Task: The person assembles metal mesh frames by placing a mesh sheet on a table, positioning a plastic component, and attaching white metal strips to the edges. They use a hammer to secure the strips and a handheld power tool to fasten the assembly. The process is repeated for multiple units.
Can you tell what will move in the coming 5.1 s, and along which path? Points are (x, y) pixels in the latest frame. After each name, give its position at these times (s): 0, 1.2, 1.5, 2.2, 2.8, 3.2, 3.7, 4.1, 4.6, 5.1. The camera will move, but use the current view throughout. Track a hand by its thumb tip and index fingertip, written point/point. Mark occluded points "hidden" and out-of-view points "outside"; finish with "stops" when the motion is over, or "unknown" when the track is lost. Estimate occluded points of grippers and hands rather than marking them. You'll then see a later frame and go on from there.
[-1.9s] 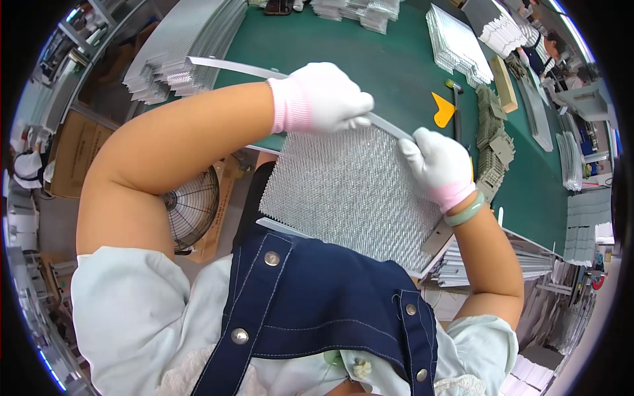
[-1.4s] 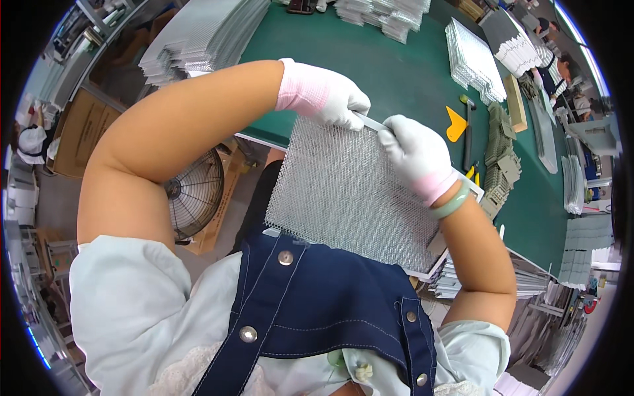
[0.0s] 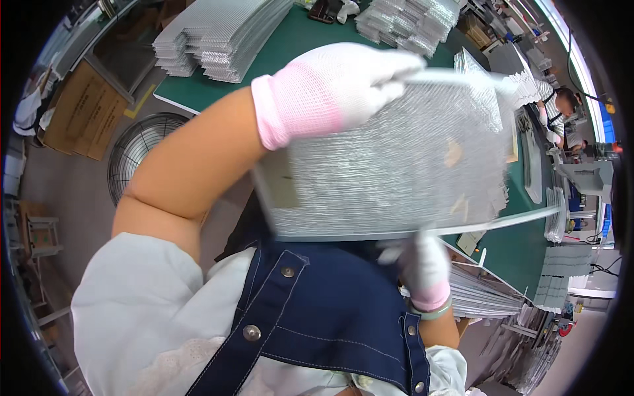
metal mesh filter panel with frame: (386, 158) (334, 207) (333, 205) (337, 204) (339, 204) (335, 208) (471, 130) (462, 116) (399, 229) (403, 218)
left hand: (395, 91)/(410, 68) (369, 160)/(375, 150) (366, 158)/(375, 147) (405, 170)/(390, 159) (405, 176)/(395, 167) (401, 188)/(386, 177) (451, 113)/(456, 104) (472, 86)/(482, 77) (370, 158)/(378, 151) (363, 146)/(370, 141)
right hand: (417, 231)/(409, 215) (413, 176)/(415, 173) (420, 178)/(433, 183) (430, 178)/(441, 182) (432, 190)/(430, 186) (417, 204)/(424, 184) (504, 179)/(508, 160) (485, 154)/(496, 130) (421, 187)/(417, 172) (417, 186)/(417, 175)

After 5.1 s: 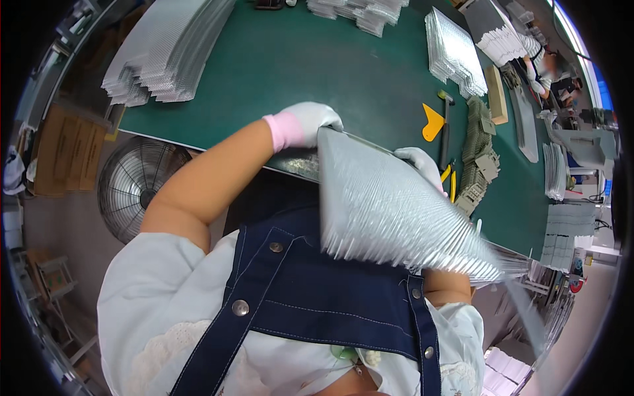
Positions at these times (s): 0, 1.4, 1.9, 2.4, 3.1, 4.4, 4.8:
metal mesh filter panel with frame: (384, 206) (440, 76) (441, 78) (443, 132) (383, 150) (398, 165) (393, 166)
left hand: (330, 138)/(338, 131) (431, 8)/(420, 1) (426, 20)/(420, 6) (454, 56)/(447, 39) (392, 96)/(390, 82) (431, 126)/(423, 106) (423, 114)/(410, 96)
right hand: (398, 169)/(396, 156) (519, 82)/(533, 76) (514, 84)/(518, 60) (529, 146)/(543, 120) (446, 135)/(442, 110) (457, 149)/(454, 124) (458, 144)/(451, 120)

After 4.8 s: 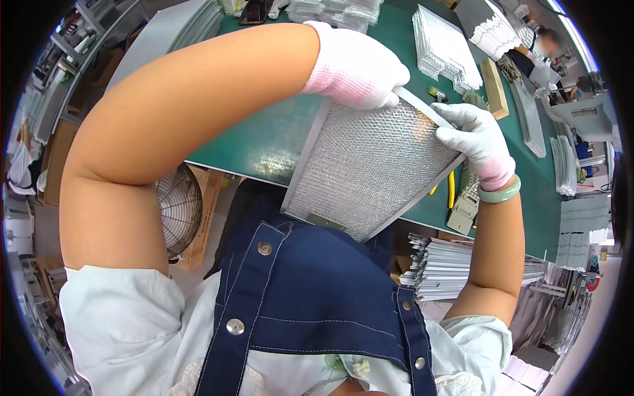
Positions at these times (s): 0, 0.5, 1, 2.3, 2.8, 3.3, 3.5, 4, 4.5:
metal mesh filter panel with frame: (369, 163) (361, 164) (363, 165) (375, 167) (370, 172) (366, 167) (361, 169) (361, 136) (338, 157)
left hand: (392, 102)/(377, 86) (393, 97)/(383, 83) (397, 95)/(392, 71) (378, 118)/(381, 73) (374, 125)/(382, 80) (371, 110)/(375, 75) (371, 98)/(369, 70) (324, 75)/(318, 36) (312, 83)/(303, 67)
right hand: (439, 132)/(431, 107) (414, 106)/(420, 103) (421, 112)/(423, 109) (435, 127)/(439, 118) (436, 136)/(439, 123) (428, 130)/(432, 118) (401, 112)/(410, 95) (436, 116)/(464, 86) (418, 132)/(433, 141)

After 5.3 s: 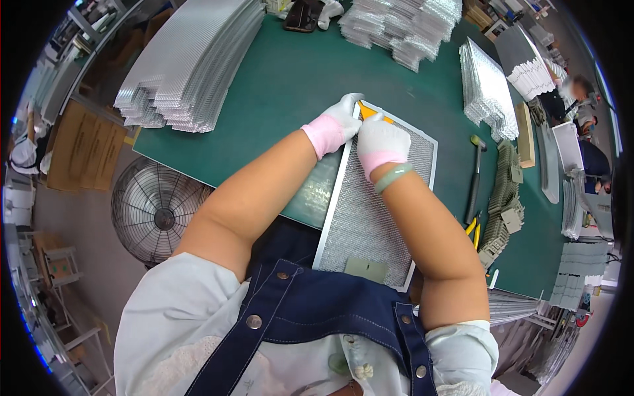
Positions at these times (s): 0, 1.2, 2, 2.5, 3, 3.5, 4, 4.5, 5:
metal mesh filter panel with frame: (374, 203) (443, 182) (464, 166) (465, 150) (470, 143) (472, 144) (480, 147) (481, 155) (481, 156)
yellow plastic scraper: (371, 115) (473, 186) stops
hammer with black handle: (474, 180) (530, 189) (525, 249) (571, 299) (526, 263) (512, 269) stops
orange and gray power screwdriver: hidden hidden hidden hidden hidden hidden hidden (605, 238) (594, 224)
left hand: (365, 124)/(359, 97) (463, 297)/(471, 296) (466, 255)/(478, 237) (456, 249)/(476, 217) (466, 251)/(476, 220) (466, 242)/(462, 225) (486, 244)/(487, 224) (495, 249)/(507, 222) (499, 249)/(510, 224)
right hand: (373, 132)/(382, 118) (501, 187)/(504, 179) (481, 252)/(493, 236) (539, 294)/(564, 280) (490, 269)/(503, 240) (600, 231)/(598, 214) unknown

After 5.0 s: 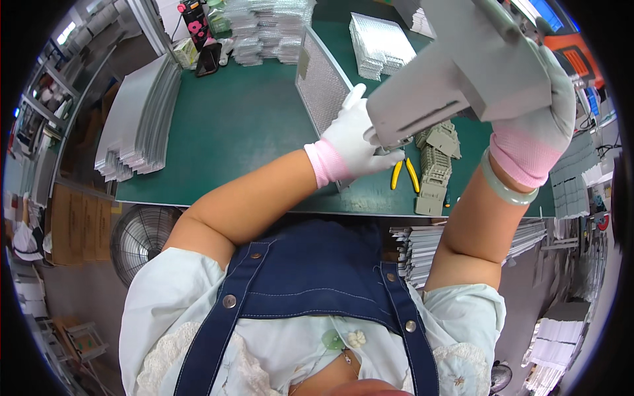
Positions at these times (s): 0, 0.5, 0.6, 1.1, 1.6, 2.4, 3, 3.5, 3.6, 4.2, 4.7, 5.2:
metal mesh filter panel with frame: (329, 94) (329, 93) (327, 93) (331, 93) (271, 173) (373, 241) (381, 229) (384, 207) (386, 207) (386, 203) stops
orange and gray power screwdriver: (475, 69) (455, 43) (453, 44) (459, 56) (463, 69) (480, 108) (458, 117) (498, 114) (495, 110) (493, 96) (460, 96) (453, 69)
left hand: (399, 160)/(402, 134) (400, 154)/(402, 130) (398, 156)/(401, 129) (402, 162)/(406, 132) (311, 147)/(304, 132) (337, 240)/(334, 232) (351, 226)/(349, 218) (368, 195)/(357, 184) (373, 193)/(361, 183) (376, 188)/(363, 177) (382, 178)/(364, 171) (371, 189)/(360, 177)
right hand: (527, 71)/(534, 54) (477, 31)/(465, 23) (478, 35)/(468, 25) (485, 47)/(490, 37) (517, 44)/(511, 39) (539, 82)/(534, 77) (528, 79)/(519, 71) unknown

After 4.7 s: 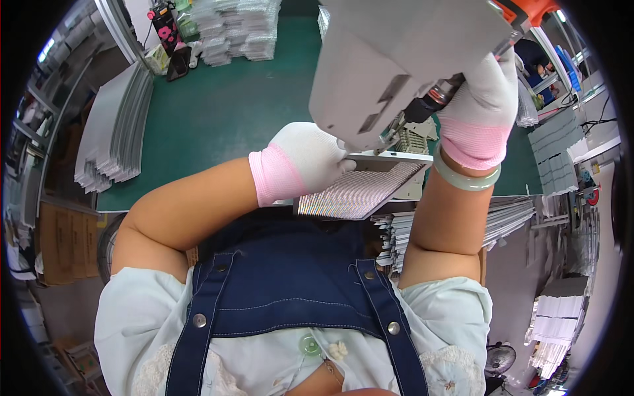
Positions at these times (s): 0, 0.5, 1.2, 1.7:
metal mesh filter panel with frame: (357, 184) (354, 187) (429, 109) (474, 165)
orange and gray power screwdriver: (416, 59) (410, 38) (460, 18) (460, 18)
left hand: (350, 162)/(332, 157) (340, 174)/(328, 162) (390, 189)/(418, 161) (414, 233)/(484, 183)
right hand: (463, 22)/outside (459, 6)/(453, 4) (434, 176)/(446, 147) (480, 206)/(486, 200)

